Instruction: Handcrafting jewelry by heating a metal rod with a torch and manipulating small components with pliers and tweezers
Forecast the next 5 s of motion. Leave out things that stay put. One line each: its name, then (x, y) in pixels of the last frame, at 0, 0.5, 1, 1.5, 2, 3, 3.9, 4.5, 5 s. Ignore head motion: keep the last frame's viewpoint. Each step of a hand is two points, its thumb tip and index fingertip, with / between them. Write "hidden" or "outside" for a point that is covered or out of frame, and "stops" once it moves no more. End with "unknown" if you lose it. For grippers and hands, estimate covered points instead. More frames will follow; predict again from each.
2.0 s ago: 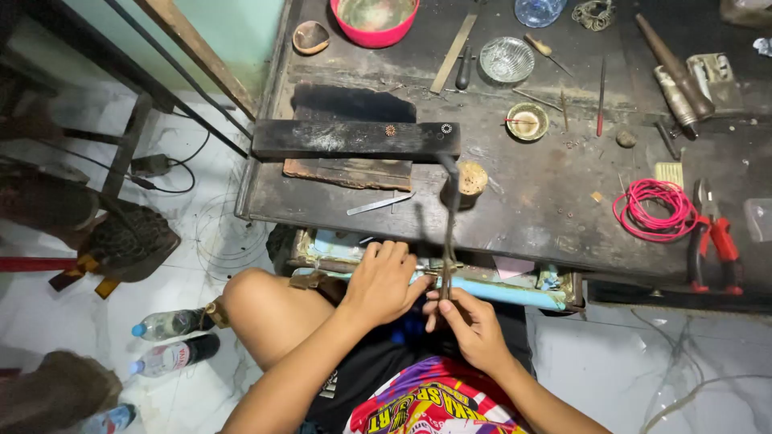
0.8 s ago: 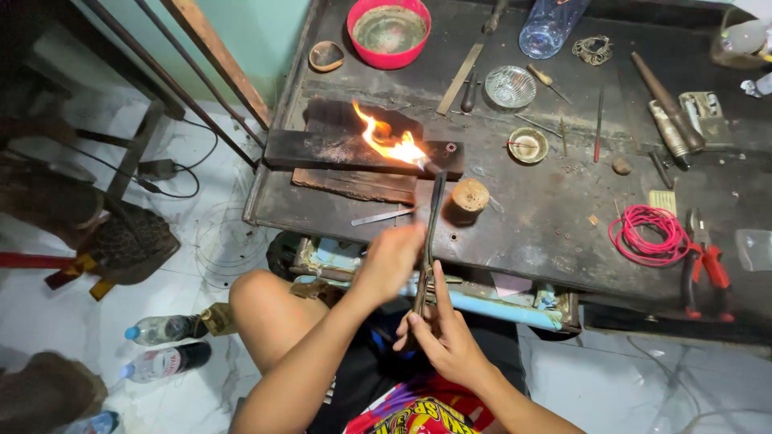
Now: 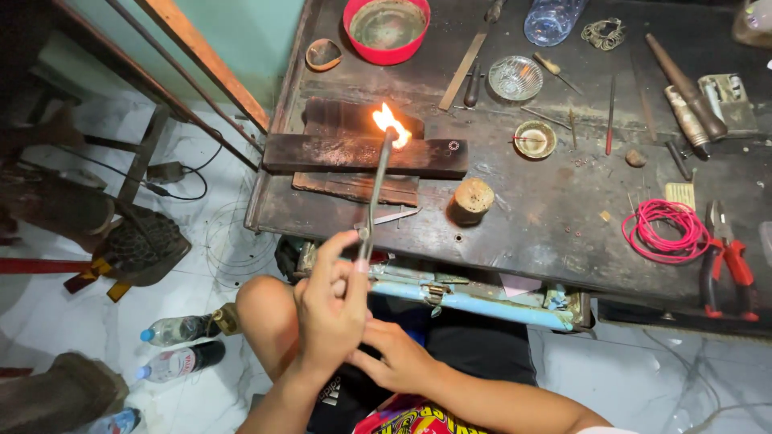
metal gas torch: (369, 223) (360, 221) (357, 218) (368, 223) (344, 222) (363, 220) (351, 225) (358, 217) (350, 223)
left hand: (362, 271)/(355, 236) (351, 274)/(346, 238) (350, 269)/(346, 231) (358, 276)/(355, 239) (335, 276)/(329, 238) (352, 270)/(347, 227) (340, 276)/(334, 237) (345, 265)/(342, 226) (339, 272)/(334, 233)
right hand: (349, 358)/(339, 341) (348, 367)/(352, 346) (346, 367)/(346, 338) (353, 374)/(349, 340) (478, 291)/(482, 270) (465, 287)/(474, 272) stops

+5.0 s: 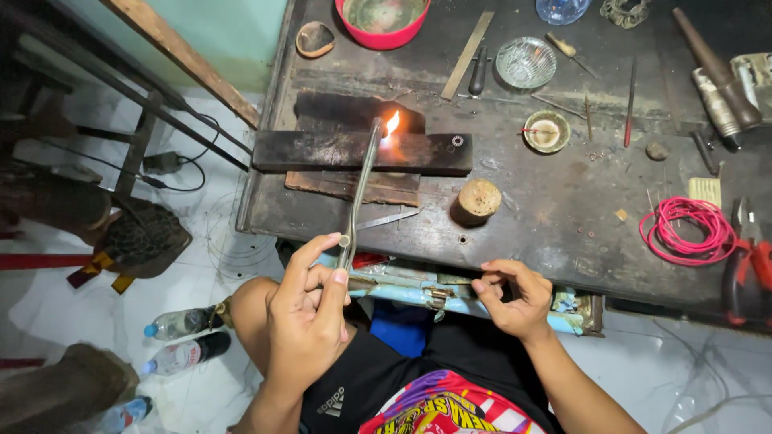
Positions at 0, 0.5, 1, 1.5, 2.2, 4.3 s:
metal gas torch: (352, 225) (360, 231) (391, 236) (359, 198) (333, 232) (341, 233)
left hand: (343, 280)/(335, 237) (349, 291)/(345, 248) (372, 289)/(383, 249) (338, 252)/(342, 204) (325, 284)/(316, 246) (335, 361)/(324, 320)

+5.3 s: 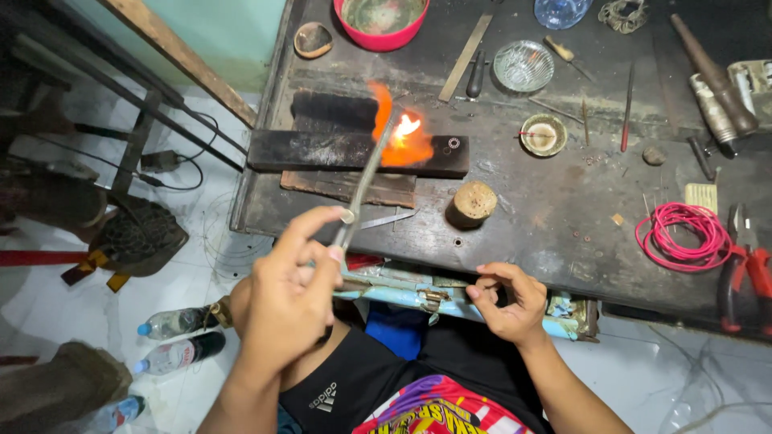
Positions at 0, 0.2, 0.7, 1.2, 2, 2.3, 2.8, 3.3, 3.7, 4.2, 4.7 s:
metal gas torch: (356, 205) (322, 203) (362, 220) (376, 222) (356, 226) (347, 210) (338, 216) (343, 225) (341, 217) stops
left hand: (336, 258)/(337, 212) (312, 262)/(302, 213) (350, 276)/(342, 230) (359, 283)/(358, 238) (345, 286)/(339, 242) (335, 273)/(327, 228) (327, 278)/(316, 233) (332, 283)/(322, 239) (330, 274)/(324, 229) (330, 278)/(322, 232) (323, 278)/(317, 233)

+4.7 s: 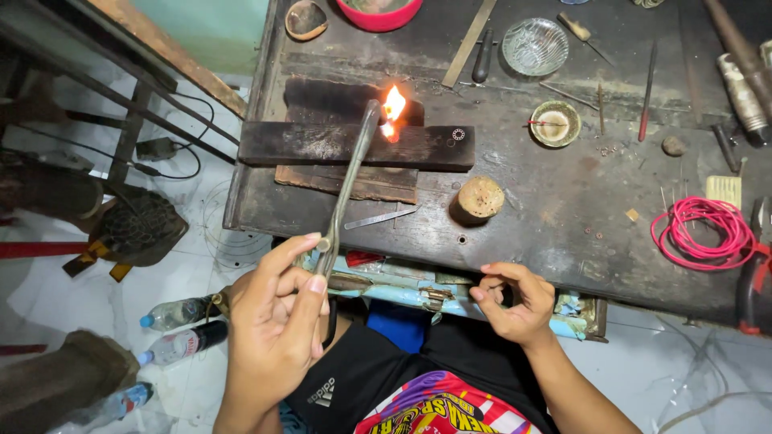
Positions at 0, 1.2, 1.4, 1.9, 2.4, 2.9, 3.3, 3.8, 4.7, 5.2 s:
metal gas torch: (334, 221) (338, 208) (334, 206) (340, 201) (346, 202) (354, 212) (313, 215) outside (240, 104) (246, 114)
left hand: (321, 288)/(314, 239) (322, 267)/(317, 218) (315, 273)/(310, 219) (316, 263)/(316, 210) (323, 261)/(324, 212) (328, 253)/(335, 211) (286, 252)/(280, 202) (7, 237)/outside (240, 140)/(230, 115) (285, 191)/(292, 182)
right hand: (475, 289)/(485, 270) (475, 289)/(486, 271) (476, 288)/(488, 270) (477, 287)/(488, 269) (477, 286)/(488, 268) (477, 281)/(487, 268) (476, 277)/(485, 264) (478, 282)/(487, 263) (464, 279)/(473, 260) (458, 425)/(466, 408)

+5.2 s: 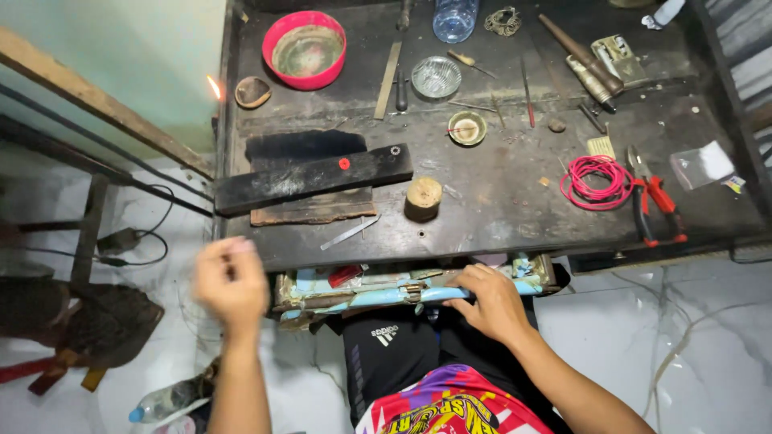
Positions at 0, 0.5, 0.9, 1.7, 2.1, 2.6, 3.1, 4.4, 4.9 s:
light blue tool drawer: (413, 289) (417, 328) stops
metal tweezers: (349, 233) (352, 218) (326, 172) (331, 174) (358, 165) (383, 157) (380, 159) (382, 142) (386, 125)
small flower-shaped metal ornament: (344, 164) (344, 164) (344, 164) (349, 149) (378, 142) (401, 135) (400, 137) (401, 125) (401, 125)
left hand: (260, 215)/(265, 207) (320, 212)/(324, 198) (320, 187)/(318, 179) (325, 183)/(325, 176) (355, 173)/(357, 168) (377, 168)/(378, 161) (374, 168)/(376, 162) (365, 148)/(368, 144) (369, 122)/(371, 120)
right hand: (449, 389)/(453, 372) outside (502, 313)/(503, 293) (500, 298)/(506, 282) (502, 297)/(508, 282) (506, 295)/(511, 279) stops

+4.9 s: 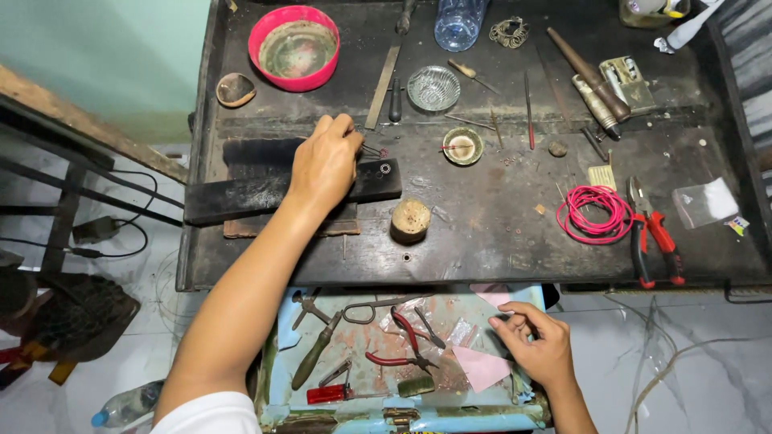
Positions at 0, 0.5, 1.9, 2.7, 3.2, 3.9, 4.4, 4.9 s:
metal tweezers: (369, 149) (368, 145) (410, 126) (430, 161) (378, 178) (433, 259) (426, 282) (428, 280)
ribbed clear glass bowl: (433, 89) (433, 89) (444, 143) (459, 185) (472, 192) (471, 266) (459, 283) (455, 281)
small flower-shaped metal ornament: (382, 153) (384, 153) (430, 132) hidden hidden hidden hidden hidden
small flower-shaped metal ornament: (385, 169) (385, 169) (385, 169) (385, 169) (385, 169) (449, 255) hidden hidden
left hand: (349, 149)/(352, 147) (343, 141)/(350, 140) (396, 129)/(397, 127) (416, 166)/(420, 160) (364, 180)/(366, 175) (415, 260)/(422, 258) (412, 282)/(415, 278) (416, 288)/(415, 278)
right hand: (497, 325)/(503, 309) (500, 306)/(503, 291) (429, 183)/(458, 110) (438, 221)/(466, 150) (450, 223)/(482, 156) (452, 299)/(479, 233) (440, 312)/(471, 250) (434, 310)/(470, 252)

